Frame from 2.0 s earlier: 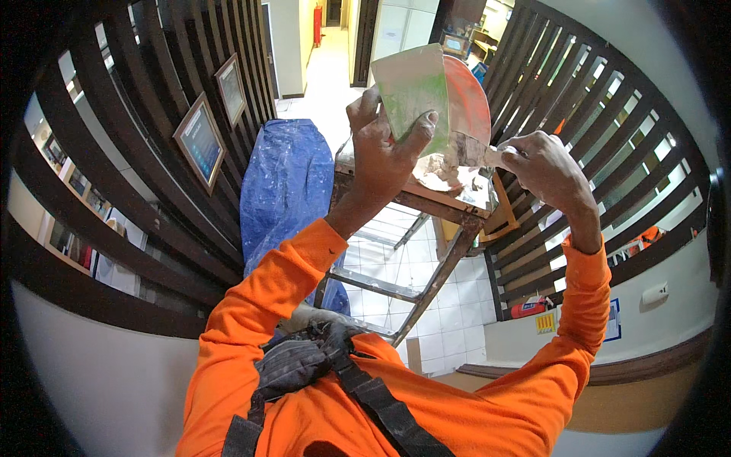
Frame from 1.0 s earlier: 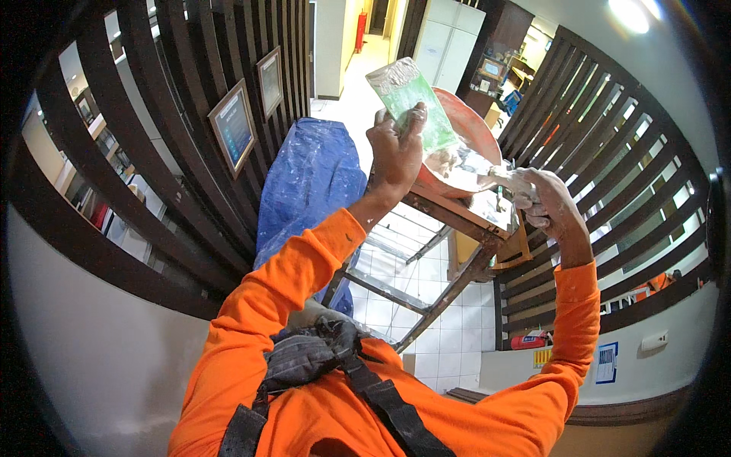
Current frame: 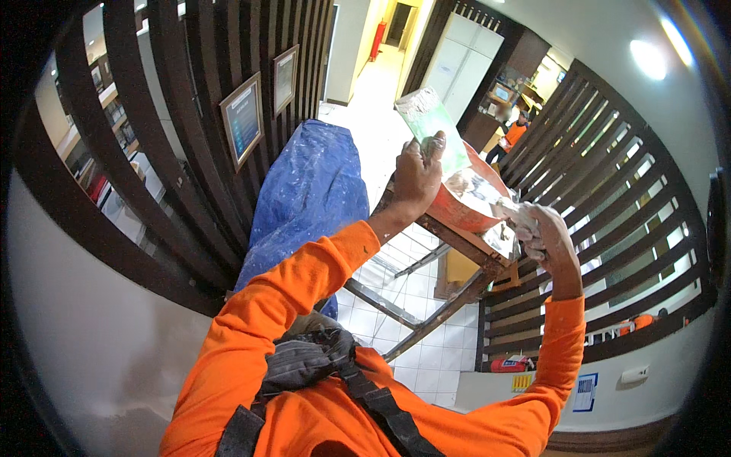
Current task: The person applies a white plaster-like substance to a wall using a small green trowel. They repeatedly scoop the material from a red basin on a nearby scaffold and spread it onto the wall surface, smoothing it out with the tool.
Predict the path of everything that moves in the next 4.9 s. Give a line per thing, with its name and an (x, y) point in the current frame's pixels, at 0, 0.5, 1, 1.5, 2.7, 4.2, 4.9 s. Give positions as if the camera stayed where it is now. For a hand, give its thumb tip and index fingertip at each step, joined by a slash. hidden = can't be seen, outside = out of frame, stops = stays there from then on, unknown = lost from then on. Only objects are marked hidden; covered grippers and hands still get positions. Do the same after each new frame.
green plastic trowel: (433, 131) (423, 128) (429, 141) (427, 152) (425, 209) (151, 266) (47, 334)
metal putty knife: (500, 206) (506, 183) (506, 204) (538, 168) (514, 205) hidden hidden
left hand: (440, 136)/(435, 143) (424, 126)/(435, 141) (432, 141)/(438, 148) (426, 144)/(434, 148) (411, 210)/(437, 185) (157, 284)/(148, 270) unknown
right hand: (531, 204)/(524, 219) (531, 207)/(529, 191) (530, 200)/(526, 212) (558, 198)/(542, 185) (527, 224)/(533, 203) (176, 296)/(162, 274) (46, 326)/(41, 326)

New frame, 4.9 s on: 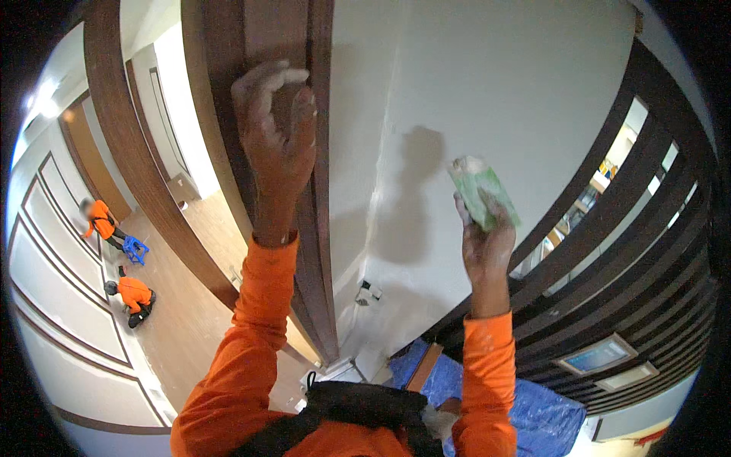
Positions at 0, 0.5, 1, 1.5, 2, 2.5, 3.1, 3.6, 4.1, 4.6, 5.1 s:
green plastic trowel: (483, 192) outside outside outside outside outside outside outside outside outside outside
left hand: (321, 92)/(305, 75) (324, 80)/(325, 69) (338, 96)/(339, 80) (325, 101)/(325, 86) (333, 116)/(315, 102) (315, 122)/(315, 114) (314, 122)/(313, 102) (310, 117)/(311, 105) (318, 106)/(307, 103) (316, 102)/(311, 99) (313, 100)/(314, 102)
right hand: (494, 197)/(487, 182) outside outside outside outside outside outside outside outside outside outside

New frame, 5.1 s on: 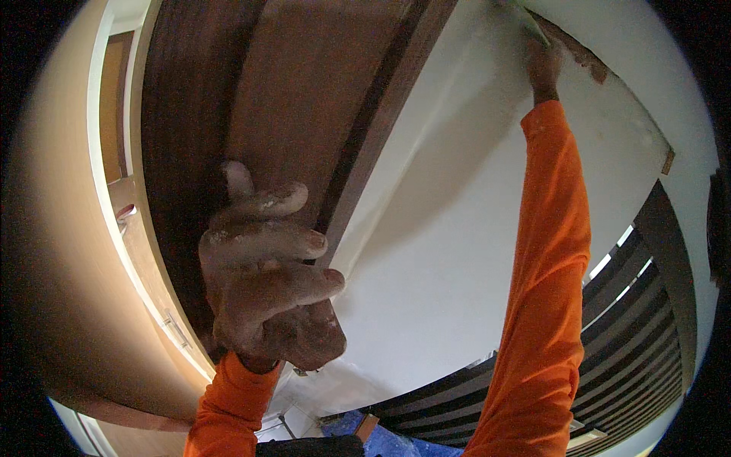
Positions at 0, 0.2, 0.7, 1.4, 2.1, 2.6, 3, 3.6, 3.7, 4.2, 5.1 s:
green plastic trowel: (528, 19) (544, 26) (520, 39) (533, 35) (526, 35) (485, 106) (503, 108) (513, 91) (515, 88) hidden hidden
left hand: (326, 287)/(325, 282) (357, 332)/(328, 294) (360, 334)/(324, 275) (334, 273)/(342, 267) (339, 287)/(338, 269) (384, 295)/(342, 237) (373, 266)/(340, 206) (379, 296)/(338, 213) (373, 292)/(337, 214) (379, 292)/(341, 203) (407, 293)/(368, 221)
right hand: (526, 36)/(535, 27) (541, 45)/(541, 37) (529, 63)/(524, 56) (539, 52)/(538, 44) (536, 53)/(527, 47) (493, 129)/(491, 120) (493, 110)/(499, 109) (497, 70)/(493, 60) (518, 76)/(512, 62) (499, 92)/(501, 78) (521, 63)/(531, 52)

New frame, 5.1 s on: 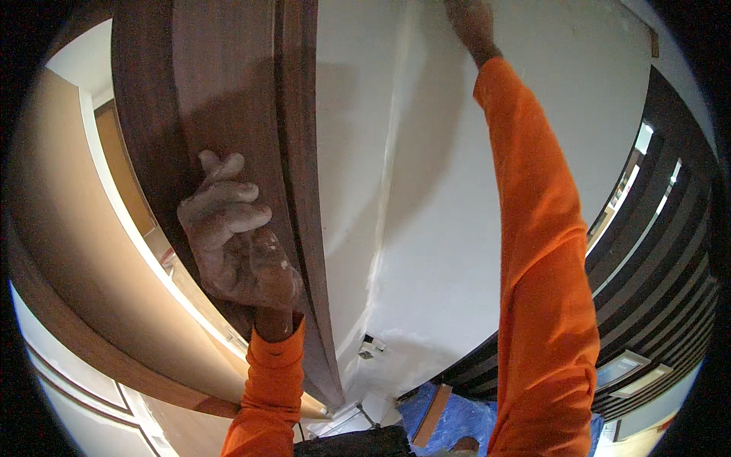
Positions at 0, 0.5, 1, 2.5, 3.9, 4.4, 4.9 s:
green plastic trowel: hidden outside (442, 20) outside outside (422, 38) (411, 87)
left hand: (277, 256)/(258, 210) (275, 257)/(259, 215) (264, 257)/(250, 215) (277, 264)/(251, 223) (265, 242)/(245, 216) (250, 273)/(217, 216) (225, 261)/(203, 208)
right hand: outside outside (455, 30)/(446, 25) outside outside (450, 1)/outside (429, 104)/(426, 89)

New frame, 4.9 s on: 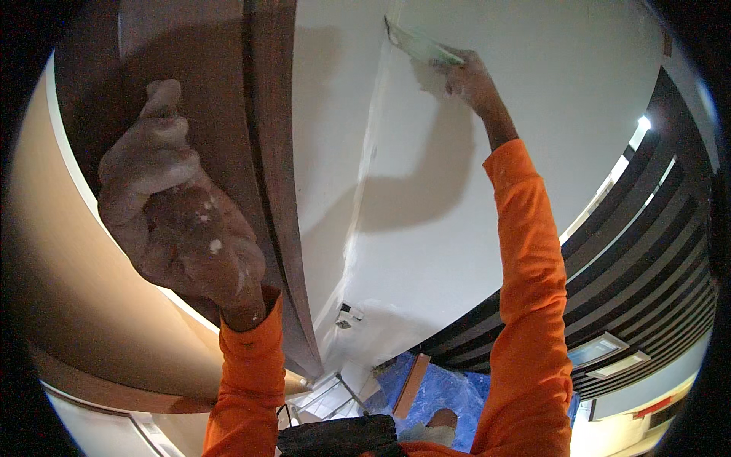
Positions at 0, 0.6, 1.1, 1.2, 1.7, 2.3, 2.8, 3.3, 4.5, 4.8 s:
green plastic trowel: (423, 46) (419, 69) (426, 52) (422, 59) (406, 91) (403, 103) (400, 112) (408, 85) (403, 373) (474, 319)
left hand: (211, 230)/(179, 149) (181, 221)/(171, 142) (171, 215)/(167, 130) (168, 206)/(162, 137) (164, 192)/(171, 124) (161, 188)/(149, 99) (142, 199)/(132, 108) (174, 198)/(168, 120) (192, 226)/(161, 153) (203, 236)/(198, 183)
right hand: (441, 65)/(438, 49) (411, 80)/(415, 74) (435, 53)/(425, 45) (457, 28)/(443, 19) (416, 110)/(412, 95) (456, 21)/(457, 8) (412, 128)/(408, 109) (409, 103)/(412, 96) (413, 380)/(405, 371) (483, 333)/(475, 320)

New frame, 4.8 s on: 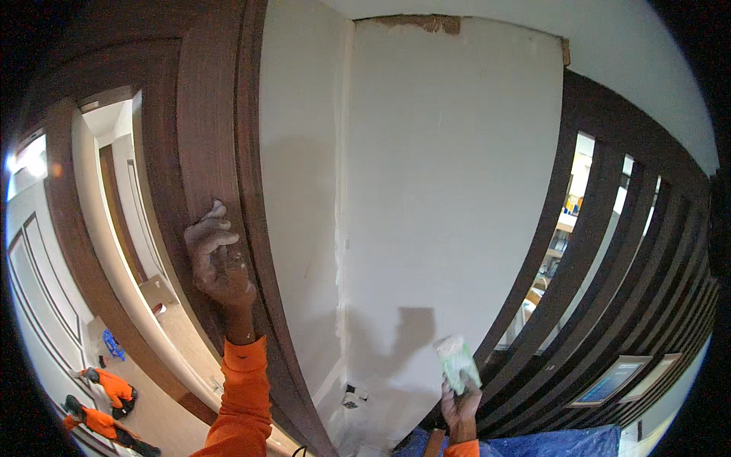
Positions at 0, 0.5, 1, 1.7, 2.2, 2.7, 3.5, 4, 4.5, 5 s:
green plastic trowel: (458, 364) (541, 306) (553, 430) (557, 448) (556, 446) (594, 308) (586, 195) (576, 189) stops
left hand: (234, 254)/(232, 234) (251, 235)/(248, 227) (481, 82)/(456, 51) (473, 47)/(442, 24) (455, 36)/(433, 12) (501, 117)/(488, 79) (493, 85)/(479, 60) (430, 48)/(410, 38) (443, 35)/(422, 9) (439, 32)/(432, 12)
right hand: (468, 375)/(461, 366) (555, 326)/(547, 307) (558, 447)/(551, 436) outside outside (597, 314)/(591, 302) (564, 190)/(580, 198) (559, 186)/(583, 197) (558, 181)/(577, 187) (565, 183)/(579, 188)

